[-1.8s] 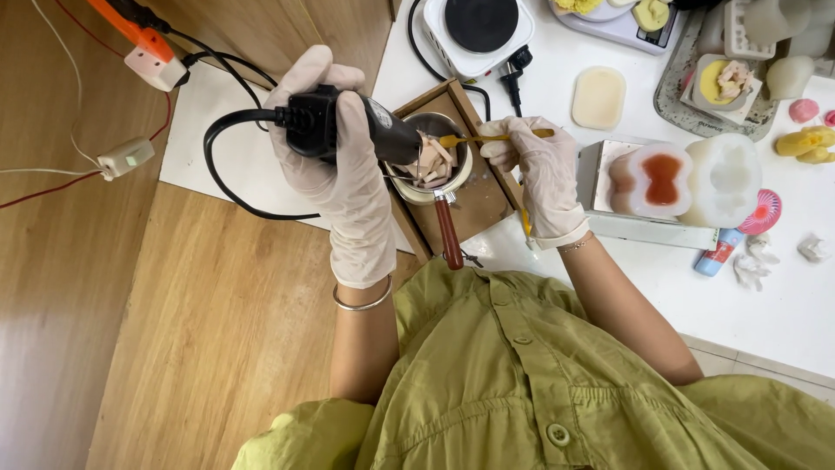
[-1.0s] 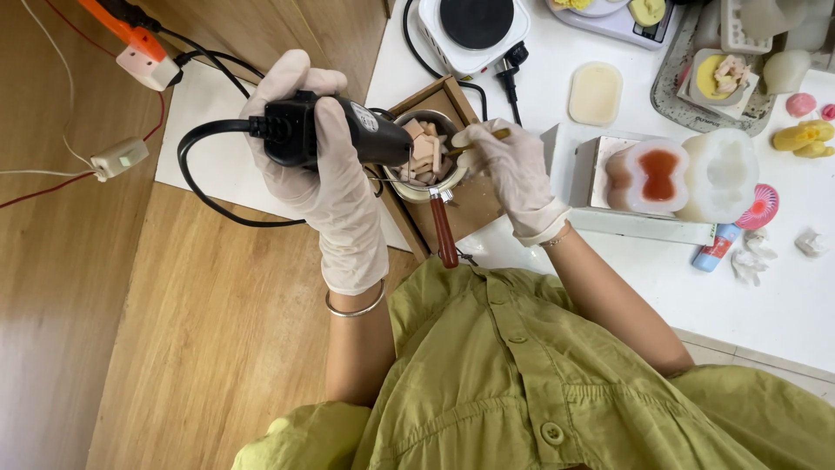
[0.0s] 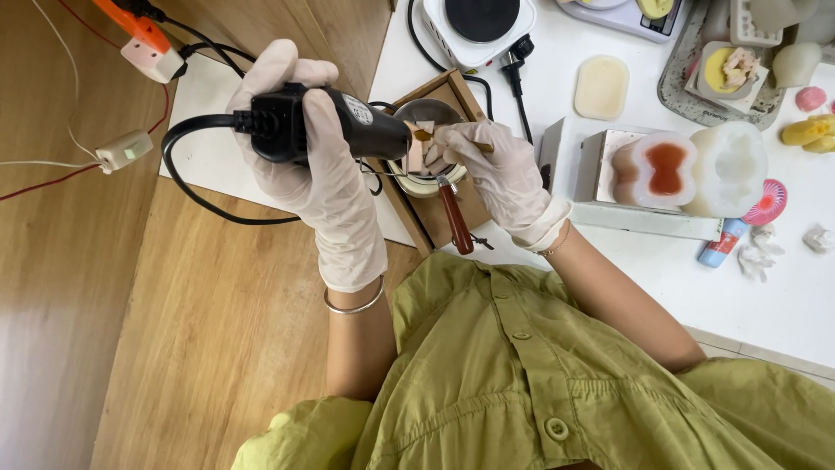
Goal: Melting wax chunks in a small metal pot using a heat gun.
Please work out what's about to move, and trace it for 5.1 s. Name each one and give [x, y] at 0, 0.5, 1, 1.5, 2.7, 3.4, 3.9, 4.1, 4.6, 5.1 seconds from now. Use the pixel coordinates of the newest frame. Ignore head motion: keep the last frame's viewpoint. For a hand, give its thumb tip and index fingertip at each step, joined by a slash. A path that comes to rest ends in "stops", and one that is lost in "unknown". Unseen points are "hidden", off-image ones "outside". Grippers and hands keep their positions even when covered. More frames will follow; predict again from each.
black heat gun: [333, 128] [331, 129] [336, 129] [338, 130] [342, 122] [352, 129] [364, 130] [361, 134] [347, 170] [348, 173]
small gold spoon: [459, 142] [476, 140] [469, 144] [466, 138] [468, 137] [478, 146] [479, 153] [482, 155] [462, 149] [464, 142]
pale pink wax chunks: [424, 146] [423, 143] [424, 140] [427, 142] [427, 144] [419, 140] [432, 125] [429, 126] [411, 136] [407, 133]
left hand: [320, 91]/[285, 69] [320, 92]/[285, 69] [326, 94]/[290, 71] [330, 97]/[291, 71] [347, 87]/[309, 63] [356, 103]/[319, 74] [364, 112]/[329, 84] [357, 118]/[324, 96] [336, 156]/[308, 141] [339, 164]/[307, 147]
right hand: [452, 139]/[445, 139] [471, 138]/[476, 144] [457, 147]/[467, 157] [461, 134]/[460, 139] [468, 136]/[461, 140] [482, 154]/[485, 157] [485, 180]/[478, 147] [488, 179]/[480, 146] [483, 179]/[463, 149] [480, 168]/[467, 139]

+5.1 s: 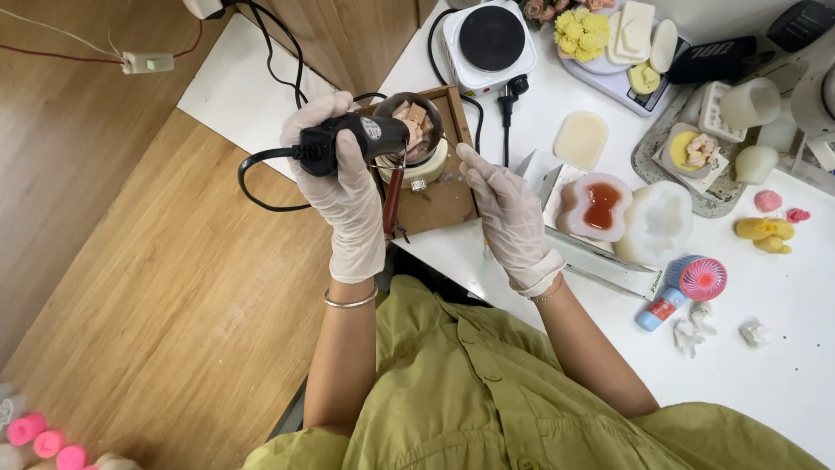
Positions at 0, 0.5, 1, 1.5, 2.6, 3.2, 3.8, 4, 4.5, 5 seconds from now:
black heat gun: [354, 142] [361, 135] [366, 131] [362, 133] [352, 131] stops
small gold spoon: [459, 149] [450, 151] [456, 152] [455, 139] [464, 131] [479, 127] [464, 145] [472, 132] [463, 136] [479, 135]
small metal pot with wooden handle: [408, 129] [408, 129] [408, 129] [408, 129] [408, 129] [423, 133] stops
pale pink wax chunks: [411, 128] [424, 129] [429, 127] [430, 127] [424, 136] [423, 137] [428, 132] [427, 133] [421, 143] [418, 146]
left hand: [348, 131]/[323, 111] [363, 132]/[338, 103] [366, 128]/[340, 98] [362, 127]/[337, 101] [351, 126]/[326, 102] stops
right hand: [468, 175]/[462, 147] [458, 180]/[450, 143] [460, 165]/[453, 150] [464, 144]/[455, 138] [466, 117]/[465, 133] [506, 107]/[488, 121] [502, 117]/[482, 134] [503, 112]/[483, 128] [475, 115]/[466, 133] [517, 108]/[488, 128]

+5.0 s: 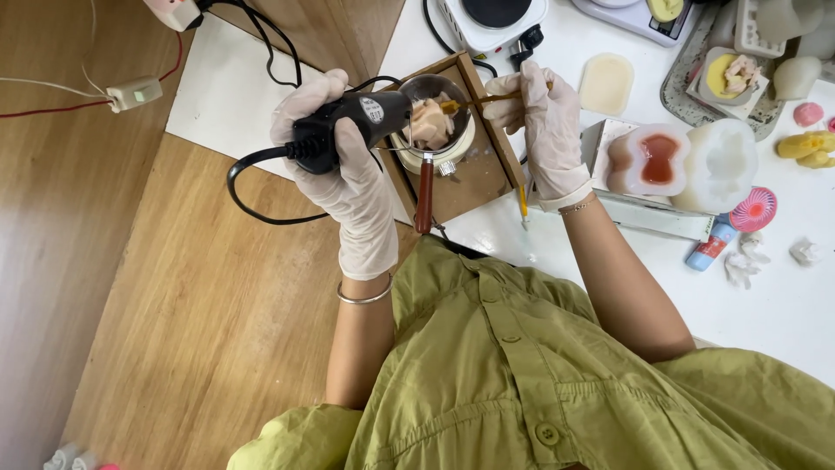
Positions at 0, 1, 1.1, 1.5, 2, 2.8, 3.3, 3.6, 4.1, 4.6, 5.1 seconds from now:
black heat gun: [352, 125] [307, 120] [306, 121] [310, 122] [321, 123] [325, 120] [324, 123] [327, 122] [330, 123] stops
small gold spoon: [493, 98] [474, 119] [479, 119] [486, 109] [452, 96] [464, 108] [463, 104] [470, 112] [476, 106] [482, 107] [476, 115]
pale pink wax chunks: [429, 121] [431, 112] [432, 112] [434, 110] [434, 103] [440, 114] stops
left hand: [354, 123]/[321, 96] [262, 117]/[263, 100] [261, 115]/[259, 100] [268, 119]/[268, 103] [282, 120]/[281, 99] [288, 116]/[285, 98] [288, 119]/[286, 100] [292, 118]/[287, 99] [295, 123]/[290, 99] [295, 123]/[287, 102] [304, 124]/[290, 105]
right hand: [532, 61]/[502, 89] [488, 96]/[481, 113] [499, 90]/[485, 113] [535, 77]/[506, 99] [474, 76]/[459, 89] [482, 100]/[488, 102] [462, 119]/[472, 113] [480, 104]/[485, 101] [484, 97]/[481, 102] [488, 96]/[488, 103] [481, 104]/[480, 113]

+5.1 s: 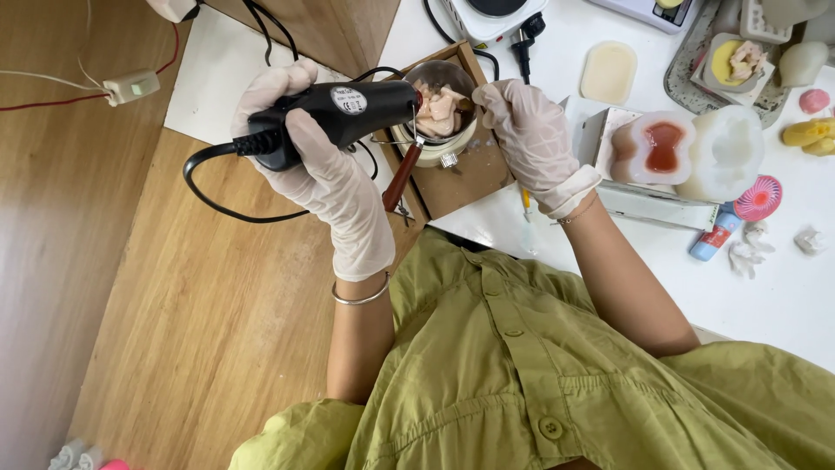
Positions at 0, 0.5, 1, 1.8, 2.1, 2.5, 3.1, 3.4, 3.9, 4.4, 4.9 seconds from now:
small gold spoon: [478, 104] [490, 112] [497, 107] [490, 97] [497, 98] [496, 94] [469, 80] [483, 82] [494, 82] [466, 93] [494, 88]
right hand: [483, 93]/[482, 103] [523, 79]/[504, 101] [553, 79]/[526, 96] [516, 65]/[503, 86] [530, 65]/[509, 87] [541, 57]/[518, 81] [490, 65]/[479, 69] [500, 66]/[490, 72] [519, 70]/[504, 74] [483, 88]/[472, 86] [514, 81]/[503, 81]

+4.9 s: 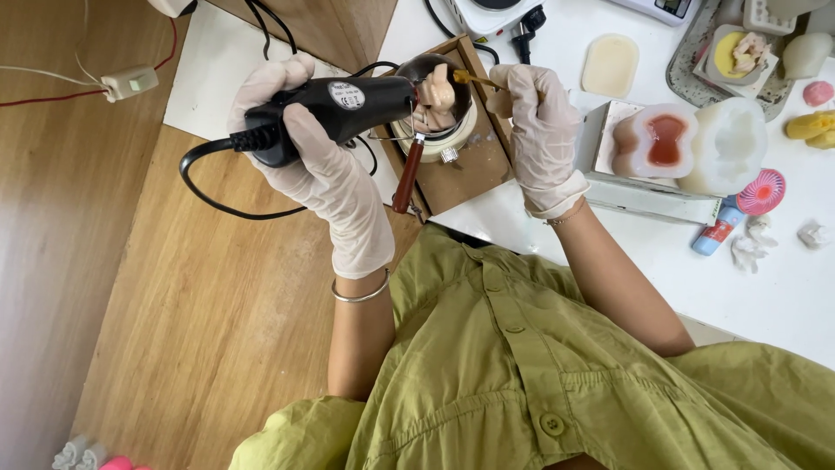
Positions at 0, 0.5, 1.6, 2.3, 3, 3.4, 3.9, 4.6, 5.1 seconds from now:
black heat gun: [330, 111] [373, 84] [399, 2] [448, 9] [433, 19] [441, 23] [441, 20] [436, 19] [430, 18]
small gold spoon: [493, 84] [499, 92] [504, 90] stops
left hand: [299, 110]/[283, 86] [362, 68]/[342, 47] outside outside outside outside outside outside outside
right hand: [514, 76]/[502, 76] [526, 82]/[511, 87] [526, 84]/[511, 85] stops

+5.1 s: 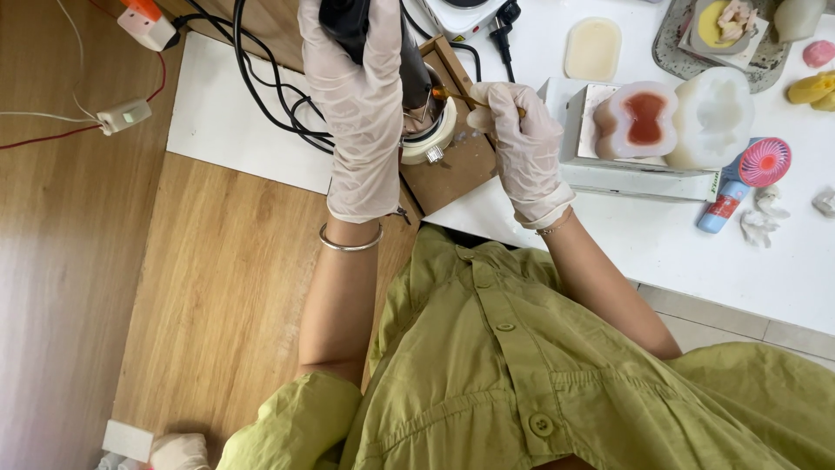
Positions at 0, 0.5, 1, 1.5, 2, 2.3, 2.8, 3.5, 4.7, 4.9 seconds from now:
black heat gun: [382, 39] [371, 41] [365, 38] [360, 41] [362, 39] [362, 32] [364, 31] [348, 34] [342, 62] [341, 64]
small gold spoon: [475, 101] [475, 101] [471, 104] [472, 104] [469, 105] [467, 101] [464, 95] stops
left hand: [390, 11]/outside [368, 6]/outside outside [348, 5]/outside [349, 6]/outside outside outside [336, 1]/outside [325, 19]/[313, 15] [326, 20]/[315, 16]
right hand: [495, 92]/[479, 93] [495, 94]/[481, 94] [489, 97]/[480, 97] [490, 95]/[477, 96] [487, 99]/[476, 98] [484, 101]/[471, 93] stops

